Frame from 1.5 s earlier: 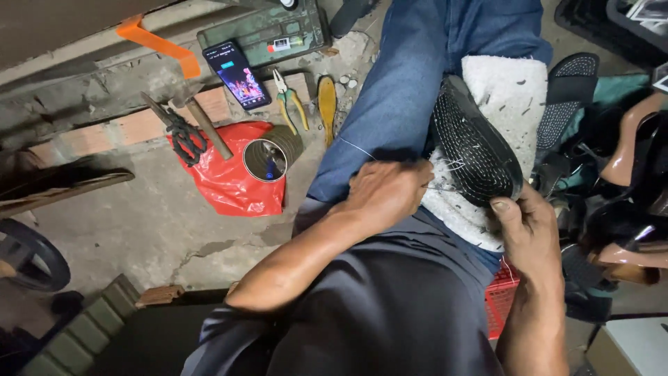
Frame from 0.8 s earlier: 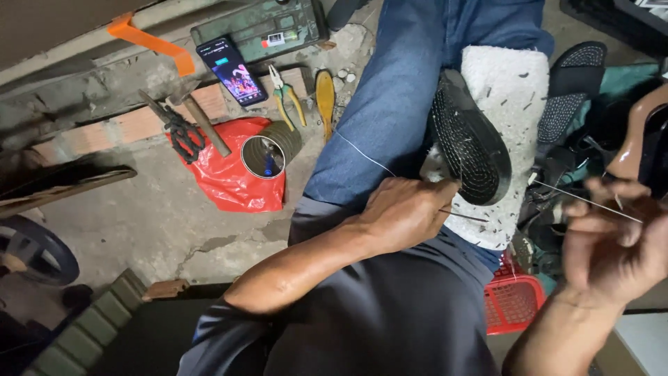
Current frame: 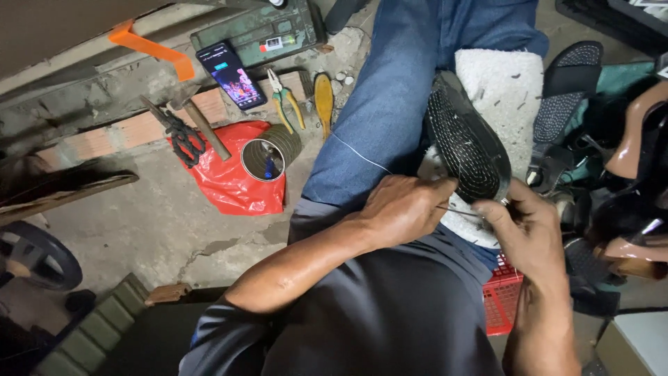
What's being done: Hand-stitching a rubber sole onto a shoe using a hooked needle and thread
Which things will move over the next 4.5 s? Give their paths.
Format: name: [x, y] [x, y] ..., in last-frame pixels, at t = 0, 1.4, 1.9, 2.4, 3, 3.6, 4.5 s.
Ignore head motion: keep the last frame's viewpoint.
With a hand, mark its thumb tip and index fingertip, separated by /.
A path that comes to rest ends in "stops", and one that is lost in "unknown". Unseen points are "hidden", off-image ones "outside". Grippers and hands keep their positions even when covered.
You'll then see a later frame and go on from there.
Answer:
black rubber sandal with white-stitched sole: [470, 140] [489, 136] [470, 139] [466, 142] [448, 139] stops
hooked needle with wooden handle: [449, 210] [469, 168] hidden hidden [354, 172] stops
white thread: [380, 166] [353, 153] [353, 153] [353, 153] [351, 148] stops
left hand: [440, 205]/[451, 191] [444, 182]/[473, 173] [428, 181]/[464, 165] [421, 180]/[462, 164] [416, 171]/[421, 177] stops
right hand: [484, 202]/[485, 204] [528, 183]/[503, 213] [472, 185]/[495, 196] [470, 209]/[487, 195] [468, 181]/[480, 161] [500, 178]/[523, 155] [470, 175]/[464, 163]

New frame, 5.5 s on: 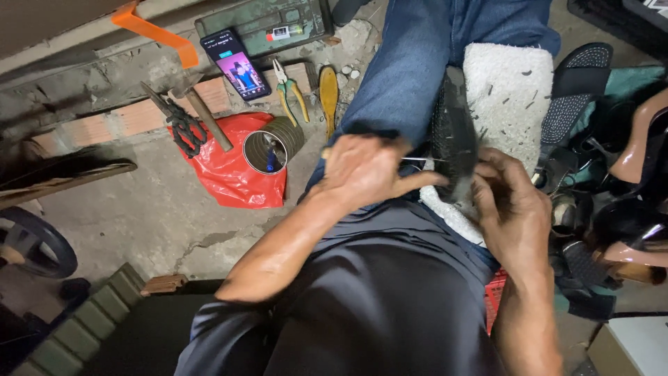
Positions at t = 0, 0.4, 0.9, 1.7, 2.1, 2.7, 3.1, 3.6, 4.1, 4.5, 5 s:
black rubber sandal with white-stitched sole: [455, 136] [440, 133] [458, 138] [480, 135] [482, 139] [477, 138] [474, 137] [470, 137] [464, 136] stops
hooked needle with wooden handle: [402, 158] [363, 157] [425, 165] [440, 176] [449, 203] [456, 173] [398, 191] [426, 196] [450, 201] stops
white thread: [417, 159] [394, 157] [439, 166] [449, 168] [402, 166] [366, 159] [416, 177] [404, 153] [369, 157] stops
left hand: [441, 184]/[397, 156] [395, 179]/[347, 166] [452, 191]/[414, 166] [445, 178]/[446, 170] [452, 203]/[445, 204] [445, 173]/[444, 171] [397, 189]/[361, 199] [368, 156]/[371, 123] [439, 196]/[442, 190] [438, 196]/[446, 185] [438, 198]/[448, 185]
right hand: [480, 183]/[484, 152] [464, 188]/[472, 205] [522, 218]/[531, 202] [504, 181]/[498, 201] [508, 177]/[497, 204] [508, 186]/[489, 183] [501, 187]/[497, 200] [493, 188]/[490, 191] [481, 193]/[477, 180] [567, 190]/[571, 197] [472, 186]/[481, 172]

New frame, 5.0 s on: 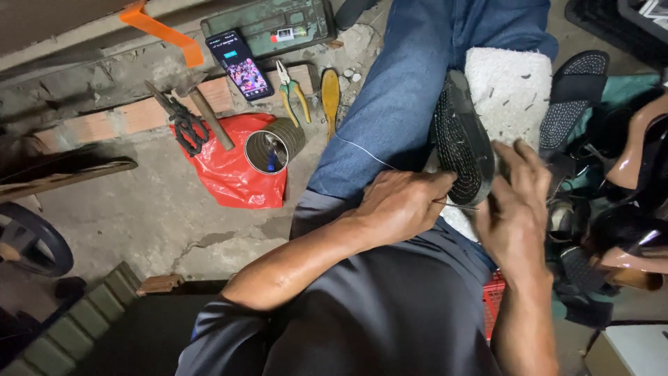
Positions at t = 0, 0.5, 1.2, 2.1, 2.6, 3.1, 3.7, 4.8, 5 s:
black rubber sandal with white-stitched sole: [463, 140] [463, 140] [463, 140] [469, 140] [471, 141] [477, 140] [479, 141] [477, 141] [487, 141]
hooked needle with wooden handle: [449, 205] [448, 204] [450, 204] [448, 202] [446, 201] [445, 158] [442, 162] [446, 168] [448, 168]
left hand: [438, 198]/[449, 186] [437, 199]/[455, 179] [437, 199]/[443, 194] [441, 199]/[456, 186] [441, 196]/[460, 177] [417, 184]/[439, 153] [421, 185]/[440, 158] [424, 187]/[444, 166] [425, 189]/[445, 165]
right hand: [472, 187]/[480, 173] [515, 188]/[499, 157] [488, 197]/[470, 194] [495, 194]/[475, 194] [502, 196]/[500, 221] [510, 197]/[514, 228] [513, 196]/[511, 231] [481, 204]/[495, 214] [495, 205]/[503, 222]

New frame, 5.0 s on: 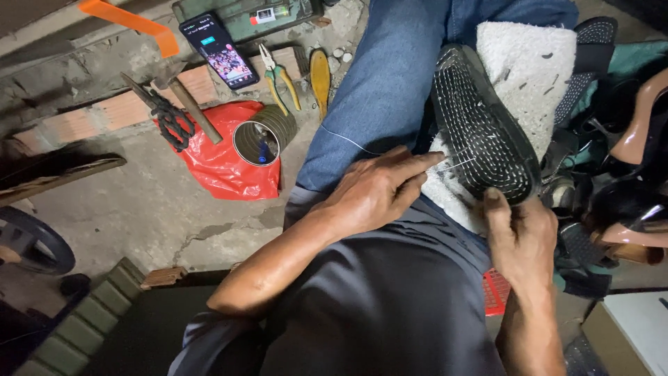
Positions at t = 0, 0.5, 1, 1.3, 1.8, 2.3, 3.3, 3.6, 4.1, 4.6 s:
black rubber sandal with white-stitched sole: [485, 125] [494, 117] [497, 117] [497, 117] [474, 120] [471, 126] [450, 123] [442, 123] [458, 126] [483, 125]
hooked needle with wooden handle: [445, 158] [471, 166] [481, 160] [483, 160] hidden hidden hidden [391, 153] [409, 167] [412, 166]
white thread: [361, 147] [361, 147] [361, 147] [361, 147] [361, 147] [361, 147] [337, 130] [393, 154] [415, 154] [419, 154]
left hand: [420, 181]/[441, 154] [441, 181]/[472, 168] [451, 178]/[481, 164] [451, 177]/[485, 165] [427, 179]/[464, 159] [424, 176]/[466, 157] [433, 170]/[416, 172] [413, 176]/[377, 167] [437, 200]/[396, 173] [425, 180]/[413, 167]
right hand: [495, 194]/[503, 211] [506, 181]/[494, 214] [511, 178]/[500, 219] [510, 179]/[500, 214] [479, 181]/[503, 174] [472, 197]/[498, 187] [461, 179]/[461, 156] [477, 182]/[486, 144] [517, 222]/[502, 219] [502, 181]/[517, 150]

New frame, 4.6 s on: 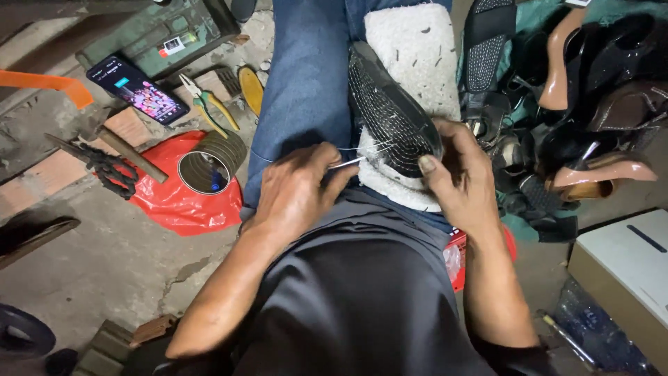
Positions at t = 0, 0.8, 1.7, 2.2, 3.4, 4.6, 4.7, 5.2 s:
hooked needle with wooden handle: [339, 164] [369, 140] [283, 184] hidden [378, 196] [355, 154] [353, 151] [405, 151]
white thread: [355, 149] [280, 159] [328, 160] [324, 117] hidden [390, 147] stops
left hand: [355, 175]/[340, 165] [378, 141]/[371, 138] [289, 185]/[281, 190] [343, 176]/[341, 146] [373, 191]/[389, 166] [365, 176]/[377, 144] [358, 171]/[368, 144] [377, 172]/[410, 153]
right hand: [423, 160]/[432, 128] [423, 157]/[422, 168] [420, 165]/[420, 168] [416, 164]/[419, 168] [465, 170]/[460, 198] [452, 162]/[451, 182] [440, 163]/[446, 182] [436, 162]/[431, 182]

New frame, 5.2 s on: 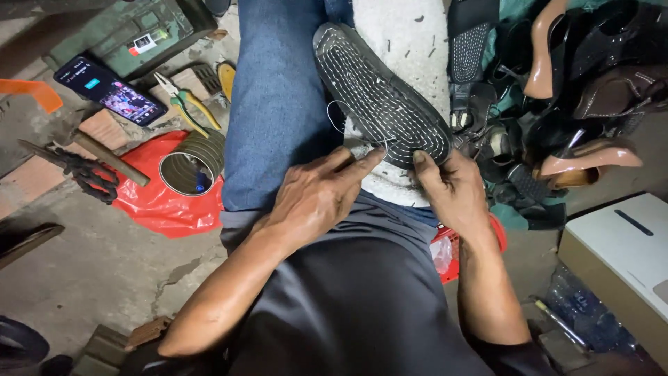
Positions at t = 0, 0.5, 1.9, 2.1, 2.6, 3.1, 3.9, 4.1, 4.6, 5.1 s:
black rubber sandal with white-stitched sole: [382, 96] [381, 97] [341, 118] [343, 118] [342, 118] [346, 117] [315, 122] [326, 121] [371, 105] [373, 107]
hooked needle with wooden handle: [384, 148] [383, 149] [266, 172] [267, 172] [266, 173] [268, 172] [270, 172] [295, 165] [311, 161] [330, 164]
white thread: [339, 120] [339, 120] hidden hidden hidden hidden [298, 165] [318, 164] [302, 115] [302, 116]
left hand: [357, 171]/[389, 151] [359, 170]/[392, 150] [327, 173]/[337, 168] [325, 174]/[335, 169] [329, 173]/[336, 168] [330, 172]/[337, 166] [310, 183]/[264, 176] [332, 181]/[285, 167] [328, 177]/[304, 169] [348, 166]/[335, 171]
right hand: [419, 158]/[415, 178] [420, 161]/[418, 175] [380, 160]/[384, 135] [387, 179]/[384, 174] [385, 157]/[379, 148] [388, 166]/[382, 148] [366, 180]/[368, 146] [332, 195]/[357, 124] [403, 157]/[410, 157] [401, 157]/[421, 183]

